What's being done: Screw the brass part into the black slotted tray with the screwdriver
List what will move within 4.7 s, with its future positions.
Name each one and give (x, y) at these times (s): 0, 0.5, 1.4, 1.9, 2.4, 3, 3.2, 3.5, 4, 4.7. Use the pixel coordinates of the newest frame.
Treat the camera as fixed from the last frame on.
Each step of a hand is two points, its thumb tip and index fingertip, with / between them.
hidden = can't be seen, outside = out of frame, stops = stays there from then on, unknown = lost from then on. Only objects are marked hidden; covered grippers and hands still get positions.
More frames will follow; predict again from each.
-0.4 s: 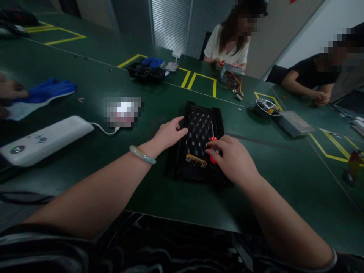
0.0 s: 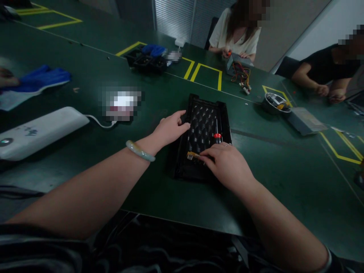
brass part: (196, 158) (206, 145) (195, 176) (195, 176) (195, 176) (195, 175) (195, 176) (195, 176) (195, 176) (201, 184)
right hand: (201, 157)/(201, 156) (214, 149)/(209, 145) (203, 175)/(203, 176) (203, 175)/(202, 176) (202, 174)/(200, 176) (202, 174)/(201, 176) (201, 175)/(199, 176) (201, 176)/(199, 177) (200, 176)/(199, 177) (221, 153)/(209, 147)

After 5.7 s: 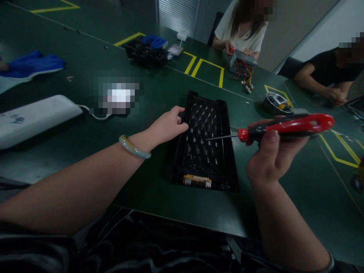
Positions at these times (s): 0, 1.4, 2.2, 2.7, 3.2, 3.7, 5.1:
red and black screwdriver: hidden (238, 138) (234, 142) (233, 144) (236, 145) (242, 147) (248, 156)
left hand: (184, 126)/(184, 110) (185, 125)/(184, 110) (186, 125)/(184, 110) (186, 125)/(184, 110) (201, 143)/(210, 146) (196, 159)/(212, 158) (195, 159)/(212, 158)

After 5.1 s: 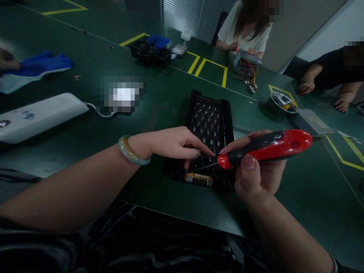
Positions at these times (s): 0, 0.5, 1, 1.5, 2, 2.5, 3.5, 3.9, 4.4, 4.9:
red and black screwdriver: (250, 153) (256, 156) (255, 158) (254, 157) (251, 152) (250, 150) (251, 152) (249, 149) (281, 143) (259, 141)
left hand: (197, 157)/(214, 157) (196, 158)/(214, 157) (196, 159)/(213, 159) (197, 159)/(214, 160) (195, 161)/(213, 161) (194, 162)/(212, 163) (193, 160)/(211, 164) (193, 160)/(212, 163) (194, 151)/(214, 153) (197, 133)/(210, 132)
right hand: (241, 161)/(258, 139) (246, 162)/(260, 139) (226, 166)/(250, 136) (225, 168)/(256, 114) (218, 165)/(241, 126) (218, 164)/(244, 127) (221, 165)/(241, 117) (213, 167)/(237, 121) (248, 148)/(282, 117) (227, 149)/(255, 116)

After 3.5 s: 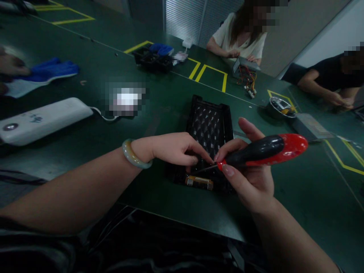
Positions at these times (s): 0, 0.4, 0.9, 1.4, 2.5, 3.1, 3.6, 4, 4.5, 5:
red and black screwdriver: (250, 156) (248, 153) (278, 147) (258, 145) (261, 139) (275, 143) (295, 151) (300, 152) stops
left hand: (194, 163)/(211, 167) (194, 163)/(212, 166) (195, 155)/(214, 156) (198, 137)/(210, 136) (201, 142)/(212, 139) (207, 171)/(213, 164) (203, 164)/(209, 164) stops
right hand: (221, 169)/(240, 123) (214, 170)/(236, 127) (248, 152)/(278, 123) (227, 153)/(253, 121) (248, 140)/(260, 121) (254, 147)/(271, 126) (266, 151)/(294, 132) (264, 153)/(297, 133) (261, 154)/(293, 130) (262, 155)/(297, 133)

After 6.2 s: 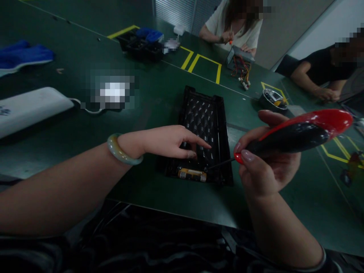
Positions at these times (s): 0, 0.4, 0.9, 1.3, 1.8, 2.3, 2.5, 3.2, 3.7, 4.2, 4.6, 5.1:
red and black screwdriver: (279, 142) (270, 143) (256, 134) (259, 134) (255, 128) (256, 128) (259, 130) (266, 139) (259, 132) (280, 136) (296, 144) (254, 134)
left hand: (195, 156)/(212, 149) (194, 156)/(211, 150) (196, 164)/(215, 167) (196, 166)/(210, 171) (196, 166)/(220, 164) (195, 165)/(222, 161) (195, 165)/(222, 160) (194, 165)/(224, 161) (198, 166)/(222, 159) (201, 166)/(222, 158) (201, 150)/(218, 145) (196, 129)/(206, 123)
right hand: (238, 151)/(261, 123) (231, 154)/(255, 122) (211, 156)/(252, 118) (211, 158)/(247, 133) (223, 148)/(246, 121) (225, 148)/(247, 114) (240, 144)/(256, 110) (243, 151)/(258, 127) (242, 150)/(263, 112) (262, 144)/(276, 114) (289, 150)/(303, 115) (238, 139)/(252, 116)

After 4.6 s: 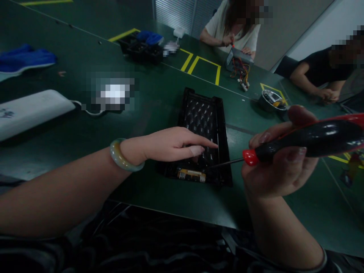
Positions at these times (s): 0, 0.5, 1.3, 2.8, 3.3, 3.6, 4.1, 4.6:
red and black screwdriver: (293, 145) (253, 135) (261, 129) (279, 130) (288, 130) (292, 131) (291, 132) (274, 139)
left hand: (201, 151)/(217, 146) (196, 130)/(206, 124) (187, 141)/(208, 126) (196, 143)/(198, 143) (198, 146)/(200, 144) (200, 148)/(202, 144) (199, 147)/(198, 144) (202, 149)/(198, 147)
right hand: (287, 151)/(299, 116) (237, 139)/(251, 117) (253, 128)/(261, 116) (277, 126)/(289, 115) (278, 127)/(301, 112) (278, 128)/(304, 113) (270, 132)/(302, 113) (238, 149)/(288, 103)

